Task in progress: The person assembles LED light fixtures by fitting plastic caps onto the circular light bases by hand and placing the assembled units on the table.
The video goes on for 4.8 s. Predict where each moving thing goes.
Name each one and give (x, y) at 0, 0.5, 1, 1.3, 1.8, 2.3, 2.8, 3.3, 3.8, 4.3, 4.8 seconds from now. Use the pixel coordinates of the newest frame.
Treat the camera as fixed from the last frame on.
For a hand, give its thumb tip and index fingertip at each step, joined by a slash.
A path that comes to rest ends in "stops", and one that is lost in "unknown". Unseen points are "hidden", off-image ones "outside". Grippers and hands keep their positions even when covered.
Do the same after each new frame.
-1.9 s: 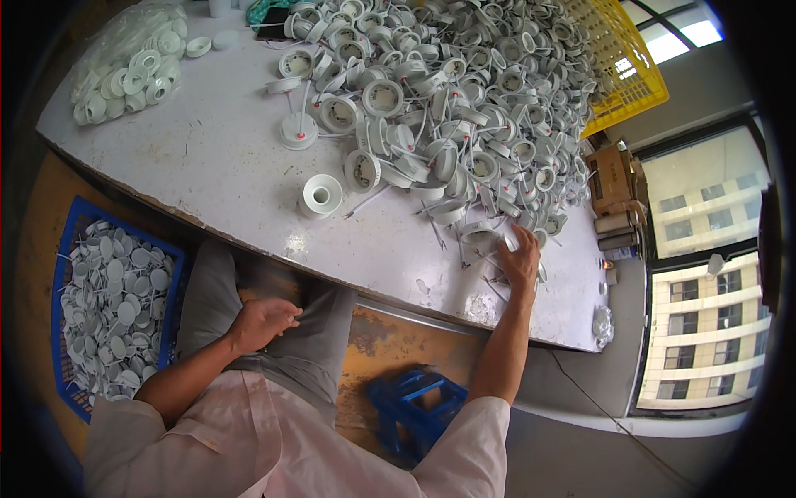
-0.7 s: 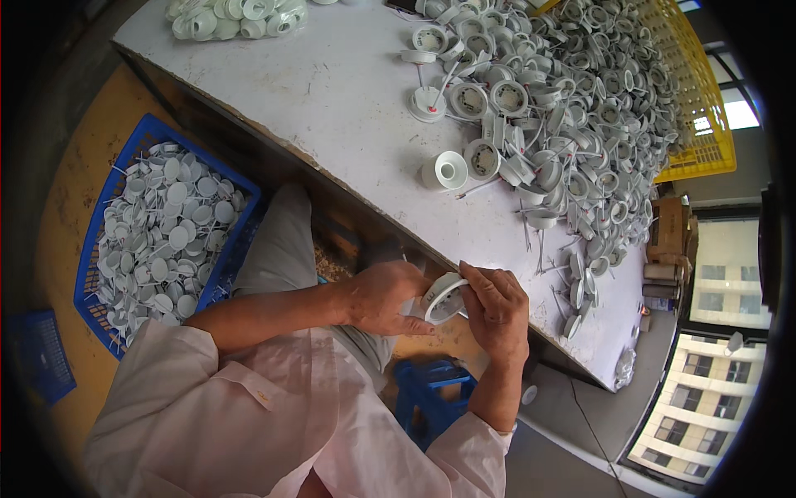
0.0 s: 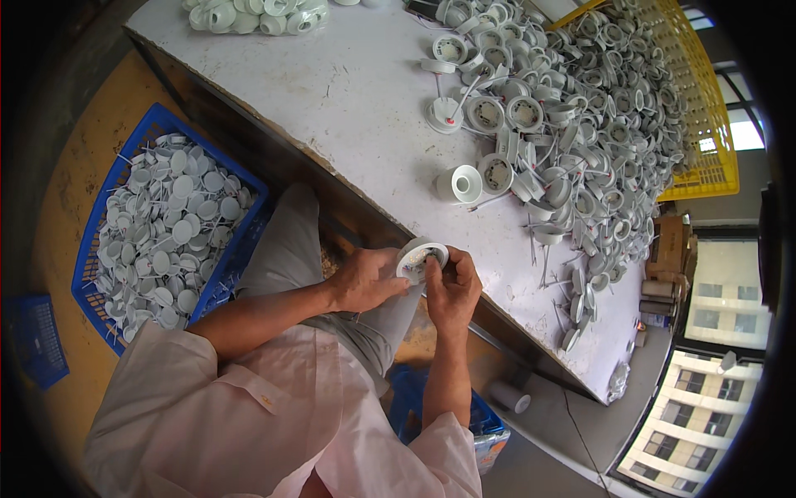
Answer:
white round LED base with wire: (422, 260) (393, 250) (386, 243) (387, 233) (394, 244) (395, 254) (395, 256) (411, 260) (465, 279) (567, 330) (571, 328)
white plastic reflector cap: (465, 183) (465, 183) (471, 186) (457, 215) (396, 242) (396, 252) (395, 254) (410, 259) (461, 280) (567, 330) (572, 328)
small blue-handled tool: hidden hidden (322, 301) (326, 301) (333, 302) (336, 305) (339, 307) (351, 302) hidden hidden hidden
left hand: (407, 284)/(412, 268) (378, 272)/(386, 262) (368, 262)/(378, 249) (370, 250)/(379, 238) (379, 259)/(388, 247) (377, 264)/(380, 259) (382, 262)/(384, 257) (396, 276)/(400, 265) (460, 292)/(462, 279) (450, 296)/(454, 288) (447, 293)/(450, 286)
right hand: (430, 261)/(438, 250) (449, 201)/(487, 183) (448, 196)/(484, 174) (431, 233)/(464, 199) (380, 276)/(414, 227) (407, 261)/(410, 247) (410, 258)/(415, 248) (417, 274)/(440, 249) (464, 300)/(496, 273) (569, 323)/(577, 336) (586, 323)/(591, 335)

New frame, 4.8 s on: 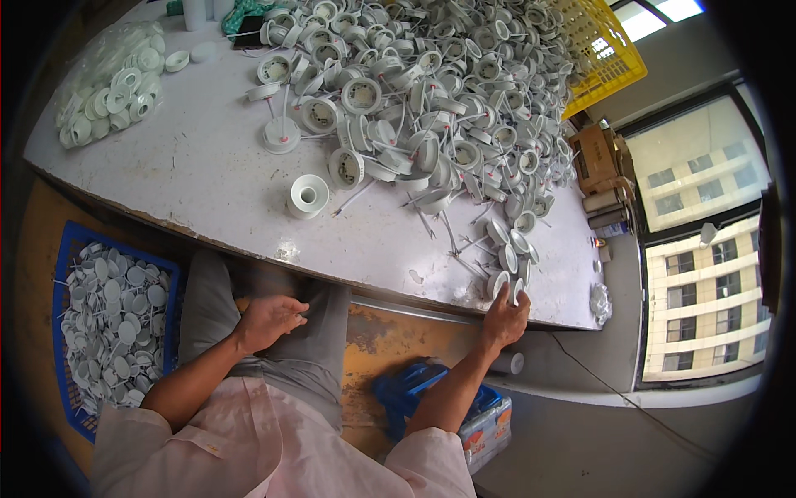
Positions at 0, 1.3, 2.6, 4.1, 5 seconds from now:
white round LED base with wire: hidden (522, 170) (288, 322) (204, 303) (211, 299)
white plastic reflector cap: (310, 193) (310, 193) (310, 193) (297, 201) (245, 287)
small blue-handled tool: hidden (335, 279) hidden (183, 364) (190, 364)
left hand: (298, 320)/(303, 310) (332, 280)/(334, 278) (284, 342)/(286, 312) (196, 322)/(205, 309) (204, 314)/(213, 302)
right hand: (501, 283)/(517, 292) (512, 179)/(532, 170) (304, 345)/(283, 288) (230, 234)/(265, 196) (217, 321)/(229, 275)

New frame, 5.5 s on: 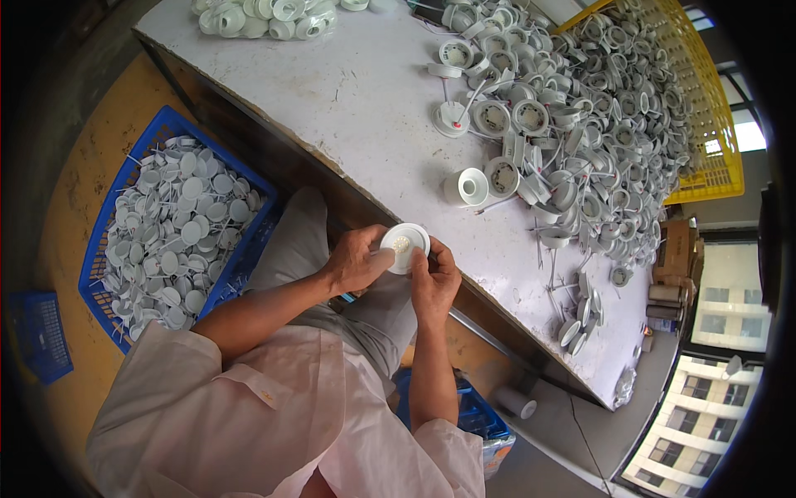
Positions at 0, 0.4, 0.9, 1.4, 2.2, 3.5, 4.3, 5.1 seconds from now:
white round LED base with wire: (404, 248) (414, 253) (517, 284) (579, 300) (572, 302) stops
white round LED base with wire: (555, 237) (555, 237) (555, 237) (555, 237) (560, 238) (455, 275) (433, 258) (400, 240)
white plastic reflector cap: (404, 248) (416, 252) (524, 285) (582, 300) (573, 302) stops
left hand: (388, 254)/(392, 244) (405, 259)/(405, 252) (465, 278)/(467, 269) (455, 287)/(458, 281) (445, 289)/(448, 285) (452, 304)/(457, 259) (420, 273)/(424, 249) (387, 249)/(392, 245)
right hand: (417, 249)/(423, 239) (412, 271)/(441, 235) (515, 292)/(548, 272) (578, 301)/(597, 295) (570, 236)/(582, 243) (483, 277)/(482, 254) (440, 258)/(442, 244) (456, 191)/(494, 179)

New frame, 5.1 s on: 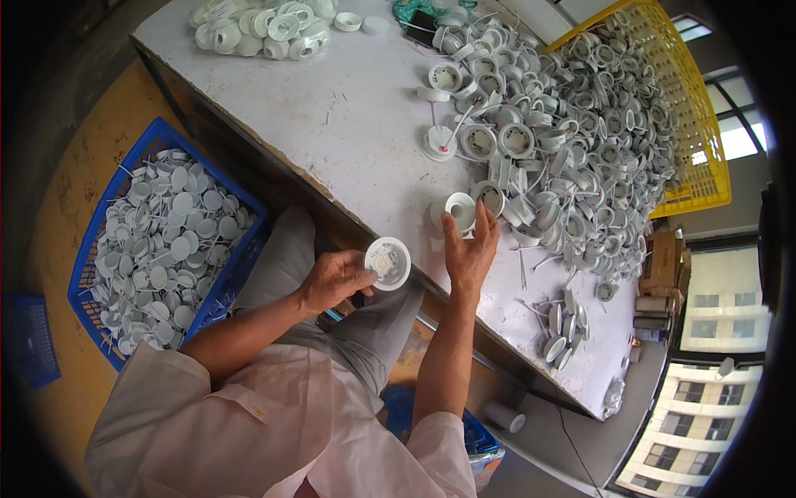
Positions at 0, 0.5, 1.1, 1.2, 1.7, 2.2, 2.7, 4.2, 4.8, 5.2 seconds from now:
white round LED base with wire: (387, 263) (395, 257) (402, 269) (401, 271) (397, 276) (410, 277) (458, 298) (551, 322) hidden hidden
white plastic reflector cap: (459, 212) (456, 238) (401, 267) (400, 269) (395, 274) (408, 276) (451, 298) (551, 323) hidden hidden
small blue-handled tool: (333, 315) (331, 313) (343, 318) (342, 317) (344, 319) (350, 316) hidden hidden hidden hidden
left hand: (373, 275)/(379, 270) (381, 270)/(387, 262) (388, 275)/(390, 272) (388, 278)/(390, 272) (382, 280)/(384, 273) (397, 285)/(398, 276) (427, 300)/(431, 291) (408, 310)/(412, 305) (403, 307)/(407, 302) (397, 310)/(402, 307)
right hand: (441, 218)/(478, 205) (441, 252)/(464, 229) (400, 289)/(433, 253) (414, 283)/(432, 258) (410, 281)/(411, 267) (416, 289)/(440, 264) (443, 311)/(477, 283) (543, 320)/(555, 322) (572, 285)/(580, 278) (577, 267)/(577, 267)

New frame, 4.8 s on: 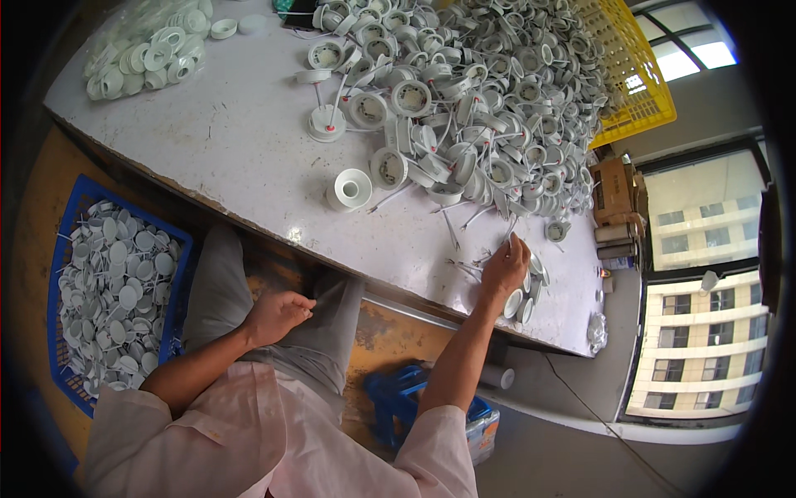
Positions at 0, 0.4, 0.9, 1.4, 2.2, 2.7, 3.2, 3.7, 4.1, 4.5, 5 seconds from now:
white round LED base with wire: hidden (515, 210) (515, 234) (317, 285) (285, 281) (259, 273) (255, 277) (270, 271) (280, 282) (284, 287) (299, 285)
white plastic reflector cap: (352, 188) (352, 188) (352, 188) (352, 188) (352, 188) (352, 188) (355, 189) (306, 266) (304, 271) (304, 277) (315, 277)
small blue-handled tool: hidden hidden hidden hidden hidden (226, 345) (226, 344) (229, 346) (234, 346) (243, 343) (254, 340)
left hand: (305, 313)/(310, 307) (298, 319)/(304, 314) (299, 331)/(304, 324) (306, 324)/(315, 283) (270, 302)/(272, 285) (249, 290)/(256, 278) (245, 292)/(255, 286) (256, 288)/(269, 282) (263, 294)/(272, 288) (265, 297)/(272, 285) (286, 295)/(291, 288)
right hand: (506, 245)/(514, 235) (511, 222)/(512, 221) (510, 247)/(513, 247) (328, 316)/(327, 311) (291, 285)/(298, 277) (310, 223)/(350, 193) (316, 206)/(346, 184) (266, 300)/(289, 256) (294, 291)/(307, 264) (298, 286)/(300, 273) (309, 290)/(323, 270)

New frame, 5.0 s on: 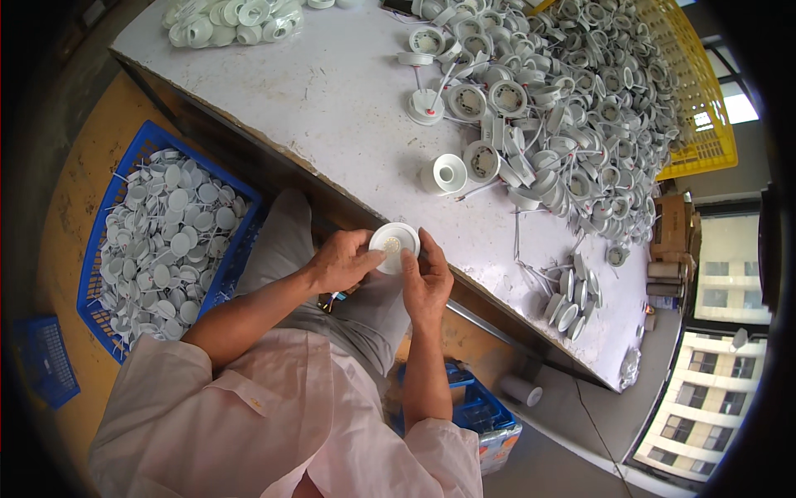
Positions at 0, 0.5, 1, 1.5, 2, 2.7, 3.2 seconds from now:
white round LED base with wire: (567, 317) (567, 317) (567, 317) (567, 317) (567, 317) (588, 318) (595, 314)
white round LED base with wire: (567, 285) (567, 285) (567, 285) (567, 285) (567, 285) (577, 272) (583, 271)
white round LED base with wire: (553, 308) (553, 308) (553, 308) (553, 308) (553, 308) (567, 294) (575, 294)
white round LED base with wire: (394, 248) (450, 272) (548, 306) (554, 297) (564, 294) (577, 284) (586, 282)
white plastic reflector cap: (568, 317) (568, 317) (568, 317) (568, 317) (568, 317) (589, 318) (595, 314)
white plastic reflector cap: (568, 285) (568, 285) (568, 285) (568, 285) (568, 285) (577, 272) (582, 272)
white plastic reflector cap: (394, 248) (444, 272) (543, 306) (547, 296) (555, 294) (565, 284) (575, 284)
left hand: (381, 254)/(384, 250) (424, 270)/(424, 264) (464, 297)/(470, 284) (504, 318)/(516, 303) (534, 318)/(560, 297) (567, 287)/(587, 269) (577, 294)/(597, 265)
right hand: (404, 253)/(419, 237) (435, 289)/(463, 257) (536, 305)/(559, 306) (541, 295)/(558, 298) (556, 297)/(581, 294) (576, 293)/(596, 285) (585, 290)/(602, 283)

